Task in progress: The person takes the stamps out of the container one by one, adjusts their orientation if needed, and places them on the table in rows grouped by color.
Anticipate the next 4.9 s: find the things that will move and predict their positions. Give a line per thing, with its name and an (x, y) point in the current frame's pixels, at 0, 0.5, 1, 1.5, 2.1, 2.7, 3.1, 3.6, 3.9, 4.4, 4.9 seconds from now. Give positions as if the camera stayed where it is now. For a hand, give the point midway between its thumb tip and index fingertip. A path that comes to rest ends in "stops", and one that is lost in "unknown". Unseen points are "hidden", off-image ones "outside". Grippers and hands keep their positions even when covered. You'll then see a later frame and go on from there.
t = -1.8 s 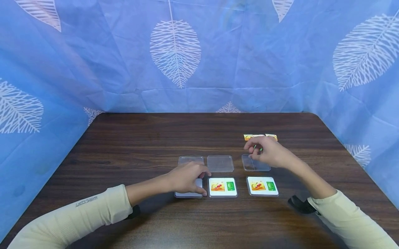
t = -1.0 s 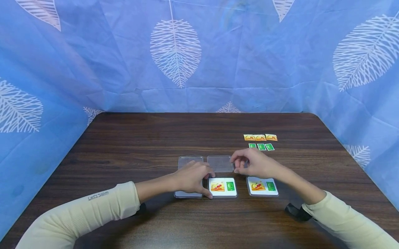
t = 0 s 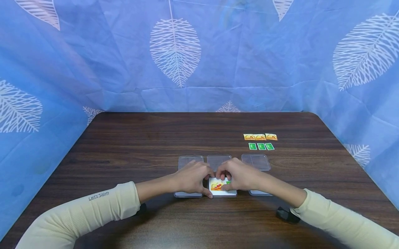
yellow and orange stamp: (217, 185) (217, 184) (218, 186) (222, 185) (225, 179) (235, 174) (238, 168) (247, 159) (252, 153) (260, 147) (268, 143)
right hand: (224, 185) (225, 185) (225, 182) (229, 182) (232, 175) (239, 169) (246, 165) (255, 157) (260, 152) (268, 145) (276, 141)

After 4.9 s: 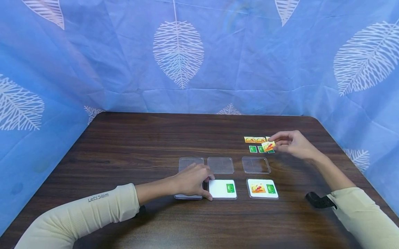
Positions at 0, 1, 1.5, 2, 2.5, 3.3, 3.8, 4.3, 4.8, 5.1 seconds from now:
yellow and orange stamp: (269, 146) (279, 139) (284, 138) stops
right hand: (277, 144) (288, 137) (292, 136) (292, 137) (292, 140) (291, 141) (291, 141) (291, 140) (290, 139) (285, 138)

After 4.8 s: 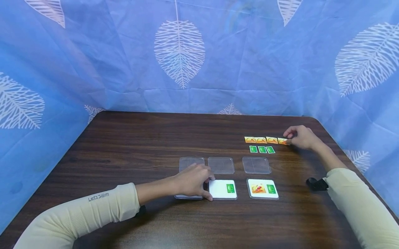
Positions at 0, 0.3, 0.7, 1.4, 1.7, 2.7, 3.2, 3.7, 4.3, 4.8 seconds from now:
right hand: (291, 139) (286, 138) (275, 141) (259, 153) (252, 159) (238, 182) (237, 187) stops

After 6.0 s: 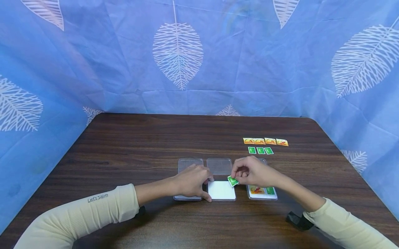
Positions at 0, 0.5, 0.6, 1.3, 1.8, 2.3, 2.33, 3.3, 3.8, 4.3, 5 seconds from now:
green stamp: (233, 181) (238, 175) (240, 173) (252, 164) (260, 159) (271, 154) (272, 154) (278, 150) stops
left hand: (217, 193) (217, 193) (217, 193) (217, 192) (216, 192) (217, 192) (218, 193) (218, 192) (218, 192) (218, 192) (229, 186)
right hand: (239, 179) (243, 173) (245, 171) (258, 162) (265, 158) (279, 152) (280, 151) (284, 148) stops

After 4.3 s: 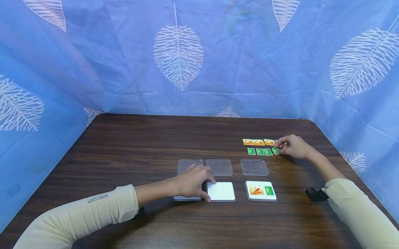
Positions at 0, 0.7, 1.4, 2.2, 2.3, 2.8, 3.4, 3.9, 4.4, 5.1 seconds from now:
left hand: (218, 193) (229, 187) (254, 190) stops
right hand: (281, 150) (281, 148) (282, 142) (276, 143) (275, 144) (269, 167) (262, 186) (262, 188) (262, 188) (267, 182)

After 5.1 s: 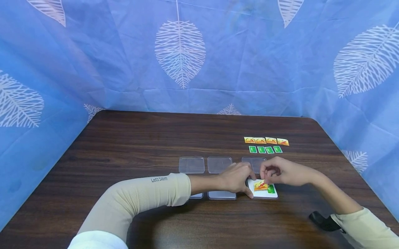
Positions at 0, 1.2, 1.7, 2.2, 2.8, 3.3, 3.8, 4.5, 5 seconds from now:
yellow and orange stamp: (261, 186) (279, 156) (282, 150) (289, 142) (295, 140) (296, 141) stops
right hand: (268, 181) (286, 156) (292, 149) (298, 142) (302, 139) (303, 140) stops

